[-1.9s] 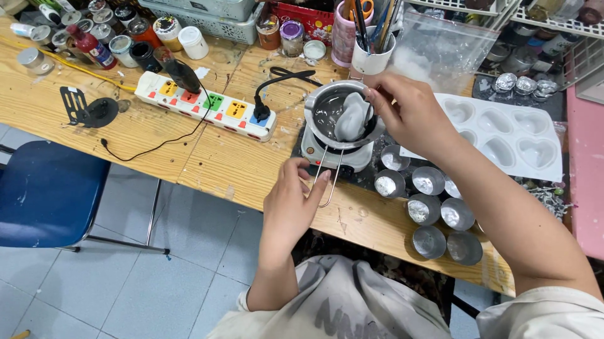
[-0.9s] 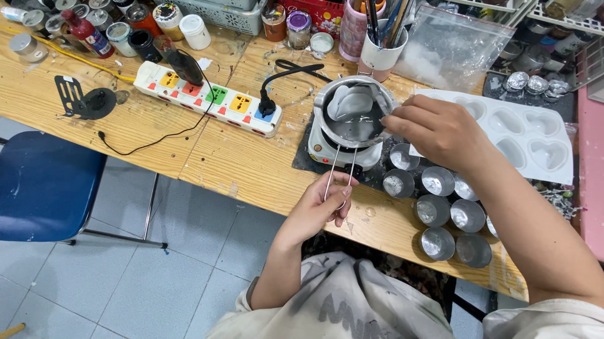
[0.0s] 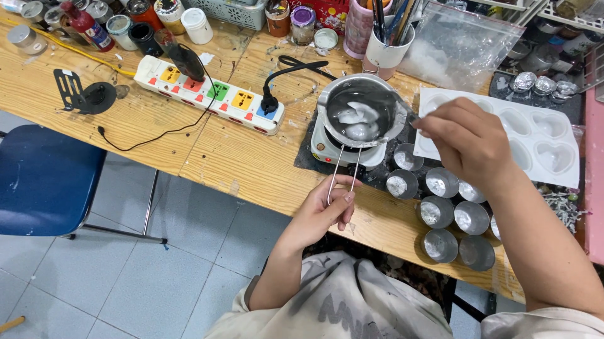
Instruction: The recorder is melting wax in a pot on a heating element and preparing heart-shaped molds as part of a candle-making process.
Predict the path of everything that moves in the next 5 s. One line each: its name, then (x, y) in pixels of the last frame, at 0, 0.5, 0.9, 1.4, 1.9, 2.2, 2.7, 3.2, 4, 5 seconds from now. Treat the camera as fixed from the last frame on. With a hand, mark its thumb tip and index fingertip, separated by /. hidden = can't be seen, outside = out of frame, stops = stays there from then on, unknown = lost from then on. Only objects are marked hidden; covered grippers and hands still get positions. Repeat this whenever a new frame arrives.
metal spoon: (396, 126) (376, 120) (393, 113) (407, 112) (417, 110) (420, 114) (437, 118) (451, 121) (453, 108) (427, 116)
right hand: (424, 130)/(417, 127) (398, 140)/(390, 130) (412, 112)/(411, 112) (459, 104)/(447, 110) (485, 94)/(466, 104) (487, 94)/(468, 105) (513, 103)/(493, 111) (529, 110)/(509, 120) (535, 117)/(517, 120) (477, 127)/(471, 131)

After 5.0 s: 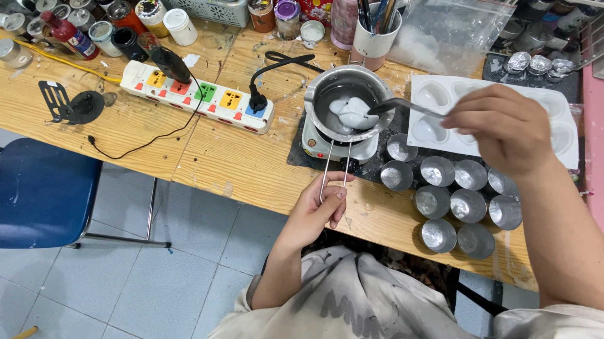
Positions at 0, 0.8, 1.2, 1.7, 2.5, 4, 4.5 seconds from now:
metal spoon: (410, 105) (407, 104) (391, 101) (380, 113) (390, 88) (377, 98) (380, 95)
left hand: (343, 191)/(352, 179) (335, 190)/(347, 181) (340, 192)/(349, 179) (341, 193)/(351, 180) (340, 174)/(358, 169) (354, 175)/(368, 174) (354, 175)/(369, 174)
right hand: (460, 114)/(454, 118) (454, 101)/(452, 100) (431, 101)/(429, 103) (394, 107)/(386, 102) (432, 77)/(424, 91) (427, 89)/(417, 97) (395, 89)/(394, 87)

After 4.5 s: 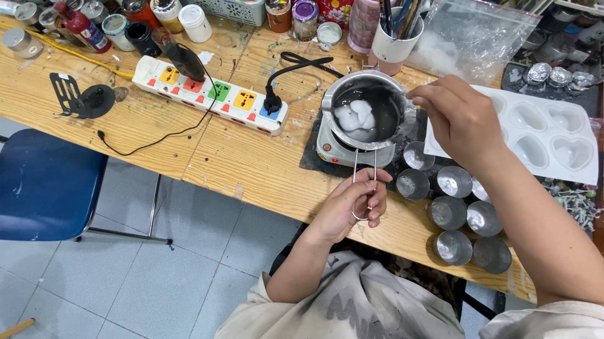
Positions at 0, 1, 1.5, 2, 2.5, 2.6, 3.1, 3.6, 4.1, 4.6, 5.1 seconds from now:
metal spoon: (404, 102) (405, 109) (408, 104) (387, 119) (395, 92) (393, 88) (373, 108) (395, 120) (398, 130) (408, 117) (404, 129)
left hand: (372, 182)/(387, 181) (376, 185)/(392, 183) (376, 185)/(392, 183) (376, 185)/(393, 183) (377, 185)/(392, 184) (376, 186)/(392, 184) (377, 185)/(392, 185) (375, 185)/(389, 188) (374, 190)/(383, 193) stops
right hand: (421, 96)/(420, 94) (459, 107)/(449, 117) (440, 98)/(435, 105) (410, 130)/(400, 122) (420, 74)/(418, 83) (421, 67)/(415, 75) (409, 98)/(407, 101) (424, 114)/(423, 113) (451, 107)/(437, 115) (471, 100)/(456, 108) (432, 133)/(431, 134)

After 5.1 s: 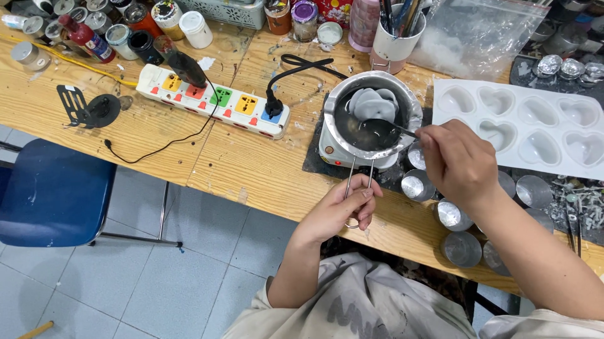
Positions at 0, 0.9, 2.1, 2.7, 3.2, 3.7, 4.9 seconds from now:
metal spoon: (396, 128) (408, 129) (412, 121) (391, 123) (400, 105) (406, 104) (401, 107)
right hand: (425, 131)/(423, 132) (449, 124)/(447, 130) (458, 122)/(451, 130) (445, 127)/(437, 131) (428, 111)/(426, 110) (458, 109)/(449, 115) (431, 113)/(427, 115)

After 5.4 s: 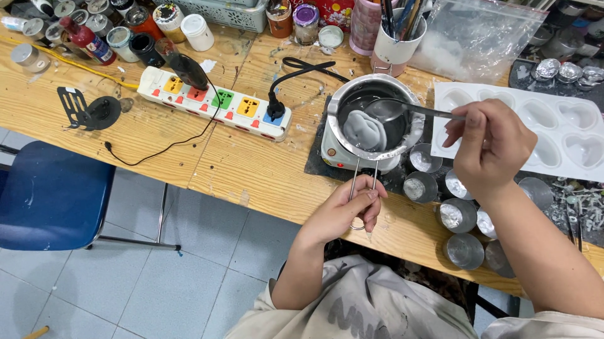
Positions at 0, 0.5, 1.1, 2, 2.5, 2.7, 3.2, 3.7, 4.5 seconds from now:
metal spoon: (412, 108) (411, 110) (404, 107) (419, 115) (402, 135) (406, 131) (401, 136) (425, 111) (403, 131)
right hand: (474, 107)/(458, 118) (463, 120)/(456, 125) (443, 114)/(438, 114) (473, 106)/(463, 116) (430, 135)/(430, 138) (444, 127)/(441, 132) (460, 112)/(445, 119) (493, 103)/(482, 106) (435, 153)/(436, 153)

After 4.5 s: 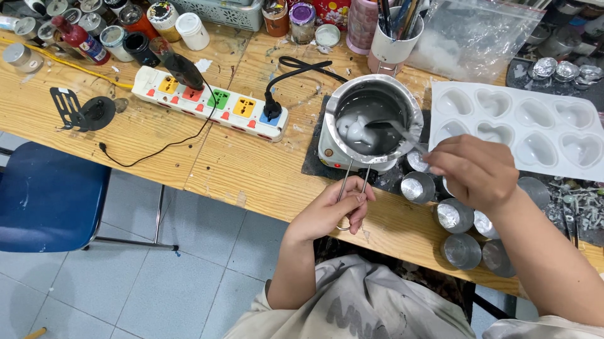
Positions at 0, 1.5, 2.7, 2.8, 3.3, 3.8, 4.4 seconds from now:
metal spoon: (401, 131) (414, 133) (407, 131) (402, 131) (426, 102) (406, 132) (421, 131)
right hand: (432, 152)/(434, 153) (468, 105)/(453, 117) (445, 117)/(437, 123) (449, 111)/(437, 119) (499, 104)/(486, 108) (431, 145)/(435, 147) (459, 117)/(451, 124)

